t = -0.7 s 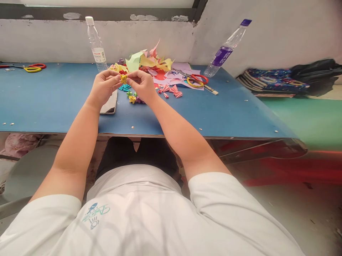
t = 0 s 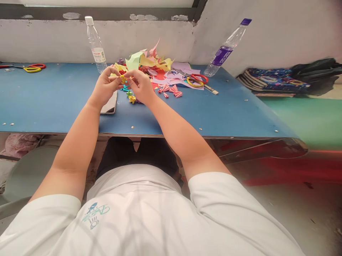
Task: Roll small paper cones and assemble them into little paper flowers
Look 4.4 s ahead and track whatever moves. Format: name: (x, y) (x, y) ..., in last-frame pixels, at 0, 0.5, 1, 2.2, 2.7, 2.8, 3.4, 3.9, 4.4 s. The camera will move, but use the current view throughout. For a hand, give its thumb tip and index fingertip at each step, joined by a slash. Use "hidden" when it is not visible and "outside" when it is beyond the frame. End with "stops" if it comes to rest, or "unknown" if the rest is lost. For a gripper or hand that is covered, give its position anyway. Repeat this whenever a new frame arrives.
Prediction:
left hand: (127, 78)/(117, 78) (125, 81)/(119, 76) (124, 79)/(118, 72) (122, 80)/(118, 71) (127, 83)/(119, 79) (127, 84)/(120, 80) (125, 82)/(118, 76) (129, 81)/(124, 81) (125, 84)/(121, 80)
right hand: (121, 79)/(121, 78) (121, 77)/(121, 74) (123, 79)/(122, 72) (125, 83)/(124, 71) (123, 80)/(124, 79) (123, 79)/(124, 80) (124, 80)/(124, 79) (118, 80)/(126, 81) (117, 81)/(126, 84)

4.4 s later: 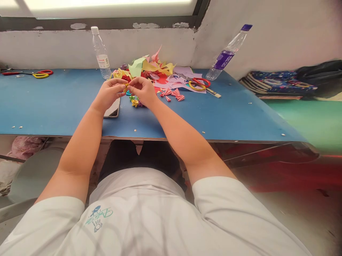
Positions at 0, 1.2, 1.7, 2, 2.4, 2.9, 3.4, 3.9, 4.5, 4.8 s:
yellow paper flower: (127, 85) (128, 103) stops
left hand: (129, 88)/(125, 85) (119, 92)/(118, 89) (109, 109)/(102, 100) (112, 111)/(105, 102) (112, 112)/(104, 102) (109, 95)/(106, 99) (111, 95)/(106, 100) (111, 94)/(104, 101) (123, 106)/(107, 94) (119, 103)/(105, 90)
right hand: (121, 86)/(129, 88) (129, 84)/(137, 88) (131, 88)/(132, 92) (131, 91)/(131, 94) (128, 93)/(129, 96) (118, 109)/(118, 105) (115, 112)/(118, 106) (121, 100)/(124, 99) (176, 77)/(171, 79) (182, 79)/(177, 81)

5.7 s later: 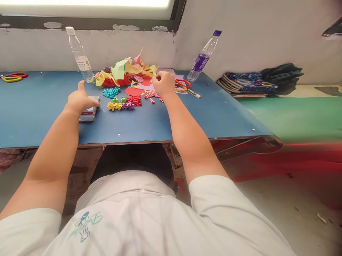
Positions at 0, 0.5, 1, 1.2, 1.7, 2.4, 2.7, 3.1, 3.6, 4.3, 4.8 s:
pink paper cone: (151, 100) (149, 97) (130, 88) (128, 93) (128, 91) (122, 89) (121, 90) (125, 93) (123, 95) (124, 88) (124, 86)
pink paper cone: hidden hidden hidden hidden hidden (143, 93) (124, 91) (127, 91) (125, 94) (125, 87) (125, 85)
left hand: (103, 103)/(98, 86) (95, 96)/(82, 88) (127, 95)/(127, 89) (129, 94)/(126, 93) (130, 95)/(127, 92) (125, 91)/(121, 90) (125, 91)/(121, 91) (128, 94)/(126, 94) (130, 92)/(127, 96) (125, 91)/(125, 88) (127, 92)/(127, 85)
right hand: (154, 79)/(152, 83) (152, 103)/(151, 100) (127, 89)/(132, 87) (122, 90)/(130, 91) (128, 84)/(134, 87) (144, 97)/(140, 94) (123, 98)/(126, 95) (122, 95)/(125, 92) (122, 97)/(125, 96) (124, 89)/(122, 89) (125, 88)/(121, 84)

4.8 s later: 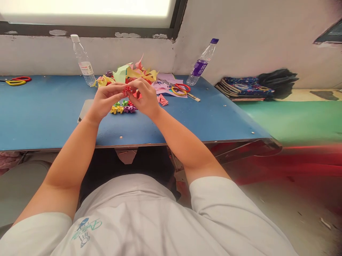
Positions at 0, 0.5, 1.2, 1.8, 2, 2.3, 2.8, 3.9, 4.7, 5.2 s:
pink paper cone: (126, 90) (126, 94) (126, 99) stops
pink paper cone: (128, 90) (128, 94) (127, 99) stops
left hand: (130, 97)/(129, 90) (129, 94)/(121, 95) (130, 100)/(123, 97) stops
right hand: (127, 92)/(123, 88) (126, 94)/(127, 94) (122, 96)/(127, 95) (123, 95)/(127, 93) (123, 96)/(126, 95) (117, 97)/(127, 97) (125, 98)/(128, 98) (124, 98)/(125, 95) (118, 100)/(125, 97) (124, 101)/(127, 97)

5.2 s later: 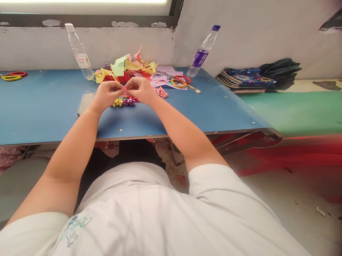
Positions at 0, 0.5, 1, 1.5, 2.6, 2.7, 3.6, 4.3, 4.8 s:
right hand: (122, 93)/(126, 90) (121, 95)/(126, 94) (124, 99)/(129, 99) (124, 97)/(129, 98) (123, 99)/(127, 98) (123, 99)/(128, 98) (118, 90)/(123, 91) (119, 97)/(126, 98) (115, 93)/(125, 95)

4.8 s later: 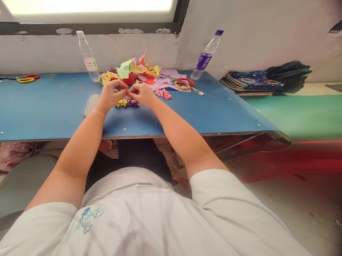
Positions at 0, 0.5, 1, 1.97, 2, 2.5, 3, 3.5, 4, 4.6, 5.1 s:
right hand: (120, 94)/(130, 96) (120, 94)/(129, 95) (127, 93)/(129, 95) (127, 90)/(129, 93) (127, 90)/(129, 92) (125, 87)/(127, 91) (127, 93)/(126, 94) (127, 94)/(128, 96) (129, 95)/(129, 96) (128, 93)/(129, 94) (129, 91)/(128, 91)

